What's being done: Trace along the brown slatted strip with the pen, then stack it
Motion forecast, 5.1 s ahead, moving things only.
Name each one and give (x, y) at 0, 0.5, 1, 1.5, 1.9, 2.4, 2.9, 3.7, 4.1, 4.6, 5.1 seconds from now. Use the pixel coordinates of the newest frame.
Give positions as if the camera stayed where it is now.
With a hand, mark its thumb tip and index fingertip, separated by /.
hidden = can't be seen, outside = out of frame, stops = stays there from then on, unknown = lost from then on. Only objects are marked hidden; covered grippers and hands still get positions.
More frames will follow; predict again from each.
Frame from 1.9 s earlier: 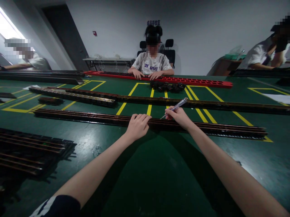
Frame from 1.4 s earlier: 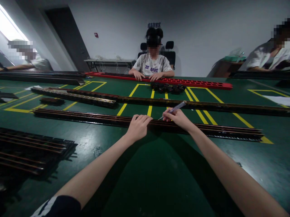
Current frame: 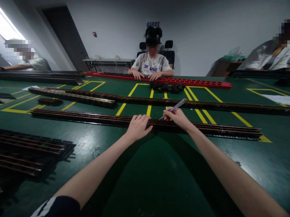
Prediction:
long brown slatted strip: (140, 122) (139, 123) (133, 122) (130, 121) (127, 121) (127, 121) (127, 122) (127, 122) (122, 121) (116, 121) (113, 120)
left hand: (152, 125)/(150, 119) (150, 125)/(150, 119) (148, 124)/(151, 119) (146, 124)/(152, 118) (145, 123)/(152, 118) (148, 125)/(151, 118) (152, 126)/(150, 119) (152, 125)/(149, 119) (149, 124)/(150, 118) (147, 123)/(151, 119) (144, 123)/(150, 118)

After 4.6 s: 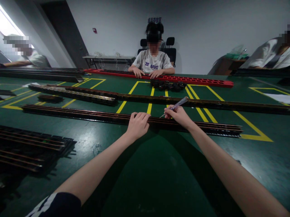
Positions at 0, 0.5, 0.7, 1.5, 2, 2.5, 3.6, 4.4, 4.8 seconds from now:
long brown slatted strip: (117, 118) (113, 118) (113, 118) (113, 118) (113, 118) (111, 118) (102, 117) (99, 117) (99, 117)
left hand: (147, 121)/(151, 117) (145, 121)/(151, 116) (145, 121)/(151, 116) (152, 124)/(150, 116) (152, 123)/(149, 117) (151, 123)/(150, 117) (146, 121)/(151, 116) (144, 121)/(151, 117) (151, 123)/(152, 116)

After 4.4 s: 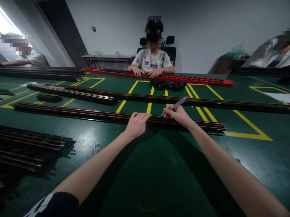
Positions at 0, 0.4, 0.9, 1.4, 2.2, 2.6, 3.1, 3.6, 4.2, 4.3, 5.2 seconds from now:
long brown slatted strip: (99, 116) (99, 117) (99, 117) (96, 117) (92, 116) (91, 115) (89, 115) (89, 115) (89, 114) (88, 114) (83, 114)
left hand: (144, 121)/(151, 116) (151, 123)/(152, 116) (152, 122)/(150, 116) (149, 121)/(150, 116) (146, 120)/(151, 115) (146, 120)/(151, 115) (144, 120)/(151, 116) (151, 123)/(152, 116) (152, 123)/(150, 117) (152, 123)/(150, 117) (148, 121)/(151, 116)

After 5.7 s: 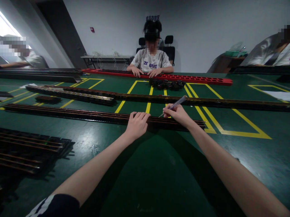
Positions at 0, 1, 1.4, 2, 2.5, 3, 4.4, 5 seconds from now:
long brown slatted strip: (80, 115) (77, 114) (77, 115) (77, 114) (77, 114) (75, 114) (71, 113) (71, 113)

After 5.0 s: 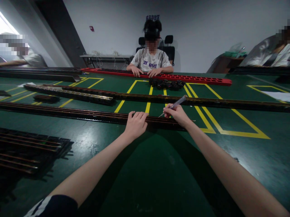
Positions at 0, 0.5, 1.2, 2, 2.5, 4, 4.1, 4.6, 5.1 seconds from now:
long brown slatted strip: (69, 113) (69, 113) (69, 113) (67, 112) (67, 112) (66, 113) (66, 113) (65, 112) (63, 112)
left hand: (144, 120)/(148, 115) (145, 120)/(149, 115) (145, 120)/(148, 116) (143, 120)/(150, 116) (144, 120)/(150, 116) (150, 122)/(149, 116) (150, 122)/(149, 116) (148, 121)/(148, 116) (146, 120)/(150, 116)

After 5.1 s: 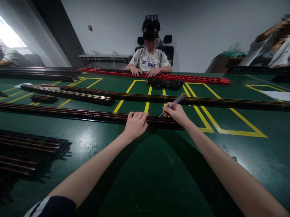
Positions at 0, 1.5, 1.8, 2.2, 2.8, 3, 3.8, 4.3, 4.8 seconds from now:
long brown slatted strip: (61, 112) (57, 112) (56, 112) (56, 112) (57, 112) (57, 112) (55, 112) (53, 112) (51, 112)

